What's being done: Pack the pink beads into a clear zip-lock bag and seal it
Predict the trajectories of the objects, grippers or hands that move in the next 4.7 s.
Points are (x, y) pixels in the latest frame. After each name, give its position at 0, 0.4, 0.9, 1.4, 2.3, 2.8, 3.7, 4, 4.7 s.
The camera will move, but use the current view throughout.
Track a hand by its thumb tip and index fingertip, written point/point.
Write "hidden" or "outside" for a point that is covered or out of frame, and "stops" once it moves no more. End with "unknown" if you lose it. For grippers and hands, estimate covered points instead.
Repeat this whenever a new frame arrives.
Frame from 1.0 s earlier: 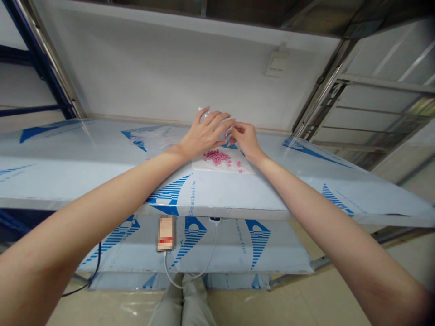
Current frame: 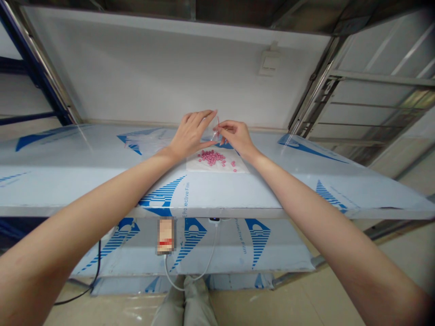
clear zip-lock bag: (212, 129) (210, 129) (191, 116) (195, 125) (207, 131) (199, 126) (198, 126) (206, 132) (198, 127)
pink bead: hidden hidden hidden (218, 152) (216, 123) hidden hidden hidden hidden
pink bead: hidden hidden hidden hidden hidden (215, 151) (217, 135) (215, 123) hidden
left hand: (218, 142)/(219, 114) (216, 138)/(219, 116) (203, 119)/(193, 102) (205, 127)/(199, 114) (215, 137)/(212, 122) (208, 128)/(204, 114) (206, 128)/(203, 115) (217, 137)/(214, 120) (208, 130)/(205, 116)
right hand: (215, 129)/(214, 132) (215, 130)/(212, 129) (215, 145)/(215, 144) (219, 154)/(217, 153) (216, 123)/(214, 125) (216, 153)/(214, 152) (217, 135)/(217, 135) (216, 125)/(216, 125) (217, 148)/(216, 147)

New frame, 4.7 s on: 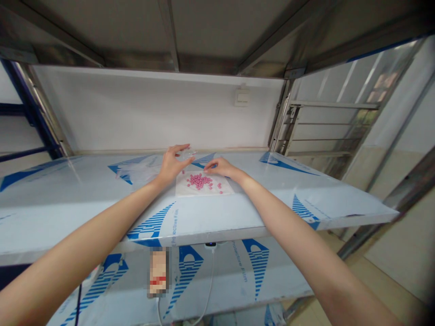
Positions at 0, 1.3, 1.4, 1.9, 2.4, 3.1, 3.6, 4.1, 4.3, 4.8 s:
clear zip-lock bag: (186, 156) (194, 163) (194, 163) (188, 157) (187, 158) (193, 163) (188, 160) (188, 160) (188, 160) (193, 162)
pink bead: hidden hidden hidden hidden (208, 173) (201, 159) hidden hidden hidden hidden
pink bead: hidden hidden hidden hidden hidden hidden hidden hidden (202, 175) (202, 157)
left hand: (194, 158)/(191, 146) (203, 166)/(201, 155) (202, 165)/(200, 154) (195, 159)/(194, 148) (195, 159)/(194, 149) (200, 166)/(199, 155) (195, 161)/(194, 151) (196, 162)/(195, 153) (195, 162)/(195, 152) (198, 165)/(198, 155)
right hand: (205, 172)/(204, 171) (199, 158)/(198, 158) (200, 157)/(198, 157) (205, 172)/(205, 171) (208, 175)/(208, 173) (201, 160)/(199, 159) (204, 171)/(200, 169) (205, 174)/(202, 174) (205, 174)/(203, 174) (199, 158)/(199, 158)

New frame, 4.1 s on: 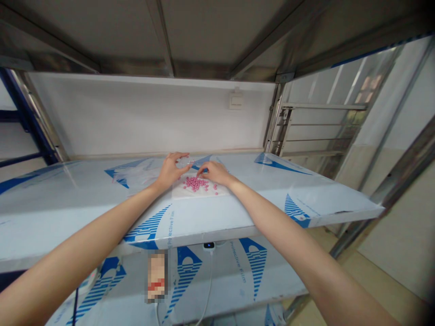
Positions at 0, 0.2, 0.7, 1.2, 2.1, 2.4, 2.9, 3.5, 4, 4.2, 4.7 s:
pink bead: hidden (198, 177) (197, 160) (199, 157) hidden hidden hidden hidden hidden hidden hidden
pink bead: hidden hidden hidden hidden (197, 176) (198, 164) (192, 162) hidden hidden hidden hidden
left hand: (192, 164)/(191, 155) (191, 164)/(191, 155) (194, 167)/(194, 157) (194, 167)/(194, 158) (192, 164)/(192, 155) (192, 165)/(191, 155) (193, 167)/(194, 158) (191, 167)/(193, 157) (188, 166)/(190, 156) (184, 164)/(184, 156) (184, 158)/(192, 148)
right hand: (201, 176)/(198, 176) (201, 176)/(199, 176) (195, 160)/(195, 160) (198, 157)/(197, 158) (199, 177)/(196, 177) (198, 164)/(197, 163) (192, 164)/(192, 163) (189, 166)/(188, 165) (189, 166)/(185, 163) (189, 169)/(185, 167) (189, 160)/(188, 157)

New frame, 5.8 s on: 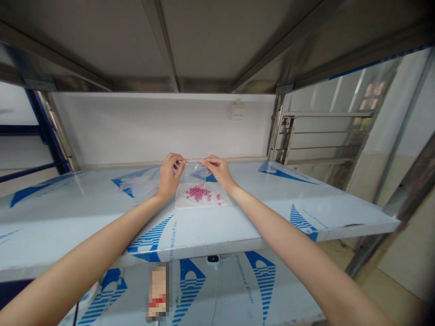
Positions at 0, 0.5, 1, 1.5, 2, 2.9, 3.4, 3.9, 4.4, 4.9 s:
clear zip-lock bag: (194, 175) (195, 178) (197, 180) (197, 181) (194, 177) (221, 173) hidden hidden hidden hidden
clear zip-lock bag: hidden hidden hidden hidden hidden (152, 184) (189, 173) (195, 165) (189, 164) (185, 169)
left hand: (185, 161)/(185, 163) (191, 163)/(191, 165) (194, 164)/(192, 167) (195, 166)/(194, 169) (190, 164)/(188, 167) (172, 180)/(171, 181) (188, 162)/(189, 166) (203, 181)/(197, 178) (194, 175)/(193, 174) (196, 177)/(195, 178)
right hand: (200, 161)/(201, 167) (196, 165)/(196, 165) (197, 164)/(199, 167) (197, 166)/(198, 168) (196, 169)/(194, 168) (229, 172)/(220, 171) (196, 178)/(194, 179) (199, 172)/(198, 177) (198, 169)/(192, 176) (195, 176)/(193, 180)

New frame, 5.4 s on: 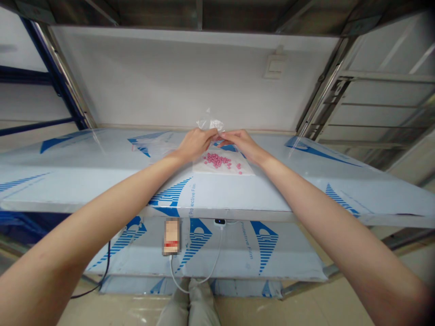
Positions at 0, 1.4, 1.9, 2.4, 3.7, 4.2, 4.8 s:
clear zip-lock bag: (211, 127) (213, 128) (214, 130) (217, 137) (204, 124) (203, 127) (205, 129)
left hand: (211, 137)/(216, 141) (217, 142)/(214, 144) (220, 151)/(231, 129) (225, 156)/(231, 130) (213, 130)/(209, 114) (211, 129)/(207, 120) (212, 130)/(207, 122)
right hand: (219, 134)/(214, 141) (221, 139)/(215, 140) (222, 139)/(218, 144) (218, 136)/(220, 144) (224, 149)/(218, 149) (219, 151)/(217, 150) (219, 154)/(217, 153)

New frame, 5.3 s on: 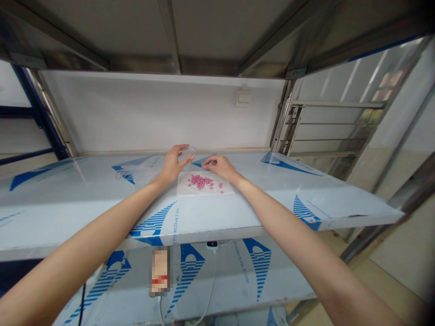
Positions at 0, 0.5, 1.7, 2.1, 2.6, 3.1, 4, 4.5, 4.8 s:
clear zip-lock bag: (188, 155) (196, 161) (191, 159) (194, 162) (194, 161) (190, 159) (194, 161) (193, 162) (191, 160)
pink bead: (203, 166) (201, 156) hidden hidden hidden hidden hidden hidden hidden
pink bead: hidden hidden (201, 175) (203, 157) (205, 156) hidden hidden hidden hidden
pink bead: hidden hidden hidden hidden hidden (205, 176) (202, 156) (208, 155) hidden
left hand: (194, 156)/(189, 147) (204, 167)/(200, 154) (199, 162)/(195, 150) (202, 166)/(200, 158) (201, 164)/(198, 157) (199, 163)/(196, 151) (202, 166)/(199, 156) (200, 163)/(197, 154) (198, 161)/(196, 153)
right hand: (203, 167)/(203, 167) (200, 157)/(199, 157) (201, 174)/(200, 175) (203, 157)/(202, 158) (206, 159)/(204, 159) (206, 178)/(204, 178) (201, 156)/(200, 156) (207, 156)/(206, 158) (208, 179)/(207, 178)

